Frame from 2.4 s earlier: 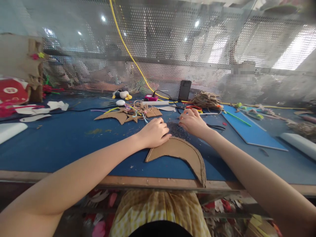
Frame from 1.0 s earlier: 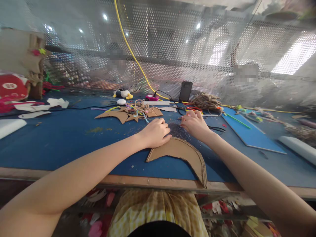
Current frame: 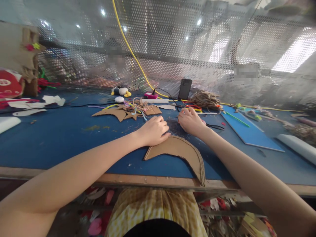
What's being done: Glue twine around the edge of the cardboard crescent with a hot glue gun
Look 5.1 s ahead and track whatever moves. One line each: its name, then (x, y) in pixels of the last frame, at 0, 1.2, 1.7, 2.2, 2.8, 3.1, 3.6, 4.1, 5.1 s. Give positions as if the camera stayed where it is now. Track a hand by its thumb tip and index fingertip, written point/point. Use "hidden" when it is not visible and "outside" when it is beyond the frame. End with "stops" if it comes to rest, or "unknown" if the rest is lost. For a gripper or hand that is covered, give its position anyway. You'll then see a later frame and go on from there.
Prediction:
left hand: (170, 134)/(163, 133) (170, 134)/(163, 134) (170, 134)/(163, 134) (170, 135)/(163, 134) (177, 159)/(178, 138) (176, 155)/(179, 136) (176, 134)/(173, 128) (163, 123)/(164, 124) (183, 108)/(181, 111)
right hand: (180, 121)/(181, 121) (183, 122)/(183, 124) (183, 124)/(183, 125) (182, 117)/(184, 119) (183, 122)/(182, 122) (184, 117)/(184, 118) (183, 121)/(182, 123) (184, 120)/(184, 120) (182, 111)/(175, 108)

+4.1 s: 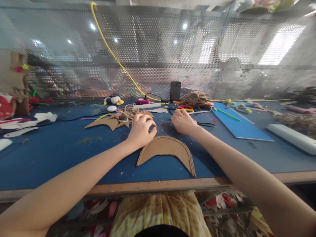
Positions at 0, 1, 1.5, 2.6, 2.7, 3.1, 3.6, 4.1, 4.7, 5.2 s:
thin strand of twine: hidden hidden (152, 133) (141, 143) stops
left hand: (154, 127)/(155, 128) (170, 111)/(170, 114) (171, 118)/(170, 120) (163, 115)/(160, 116) (163, 116)/(161, 117) (164, 115)/(166, 117) (169, 111)/(170, 115) (163, 111)/(162, 115) (162, 112)/(160, 118) (167, 114)/(166, 118)
right hand: (176, 122)/(175, 122) (169, 114)/(162, 112) (168, 120)/(176, 121) (173, 123)/(172, 124) (174, 124)/(172, 124) (172, 116)/(171, 117) (169, 113)/(168, 114) (172, 124)/(172, 125) (171, 123)/(172, 124) (167, 118)/(168, 120)

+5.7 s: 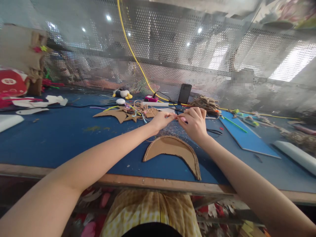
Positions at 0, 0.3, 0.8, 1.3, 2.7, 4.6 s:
left hand: (178, 115)/(178, 119) (175, 114)/(174, 120) (169, 111)/(168, 117) (173, 113)/(172, 118) (172, 117)/(173, 124) (178, 120)/(178, 122)
right hand: (179, 117)/(178, 118) (178, 117)/(177, 117) (176, 125)/(177, 127) (179, 116)/(178, 117) (199, 102)/(198, 103) (253, 151)/(249, 154)

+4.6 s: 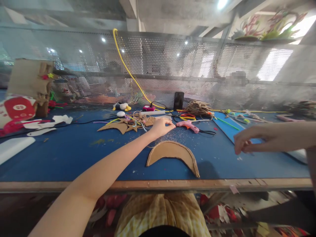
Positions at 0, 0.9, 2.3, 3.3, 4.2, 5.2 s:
cardboard crescent with twine edging: (174, 150) (174, 150) (174, 150) (172, 150) (180, 146) (181, 146)
pink hot glue gun: (188, 124) (188, 124) (188, 124) hidden (187, 116) (179, 127)
thin strand of twine: (151, 145) (150, 145) (150, 145) (161, 131) (161, 133) (162, 134)
left hand: (174, 126)/(175, 127) (168, 128)/(169, 132) (167, 126)/(166, 126) (162, 148)/(159, 145) (159, 147)/(156, 144) (163, 135)/(161, 137)
right hand: (238, 145)/(237, 148) (216, 158)/(214, 159) (181, 127)/(181, 130) unknown

